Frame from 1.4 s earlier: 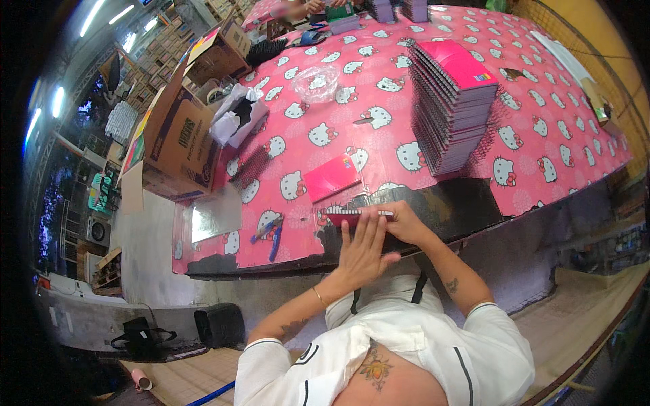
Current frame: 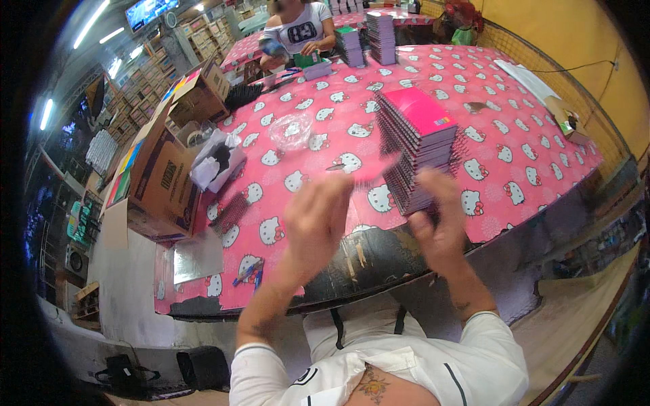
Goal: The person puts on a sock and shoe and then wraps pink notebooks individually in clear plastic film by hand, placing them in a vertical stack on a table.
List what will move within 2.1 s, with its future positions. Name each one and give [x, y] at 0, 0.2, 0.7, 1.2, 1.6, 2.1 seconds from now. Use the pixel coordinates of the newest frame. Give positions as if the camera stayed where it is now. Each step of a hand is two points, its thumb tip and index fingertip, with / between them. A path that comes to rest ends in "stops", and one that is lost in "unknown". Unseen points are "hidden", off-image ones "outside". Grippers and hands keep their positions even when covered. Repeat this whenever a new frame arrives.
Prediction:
pink spiral-bound notebook: [370, 170] [417, 41] [427, 102] [410, 106] stops
pink unbound notebook: hidden hidden hidden [310, 224] [339, 251] [350, 256]
left hand: [350, 194]/[351, 182] [398, 72]/[395, 60] [406, 81]/[398, 71] [314, 231]/[312, 217] [309, 229]/[308, 221] [247, 214]/[240, 207]
right hand: [409, 207]/[422, 175] [441, 135]/[469, 86] [439, 97]/[432, 79] [399, 148]/[404, 116] [355, 248]/[352, 234] [363, 256]/[359, 239]

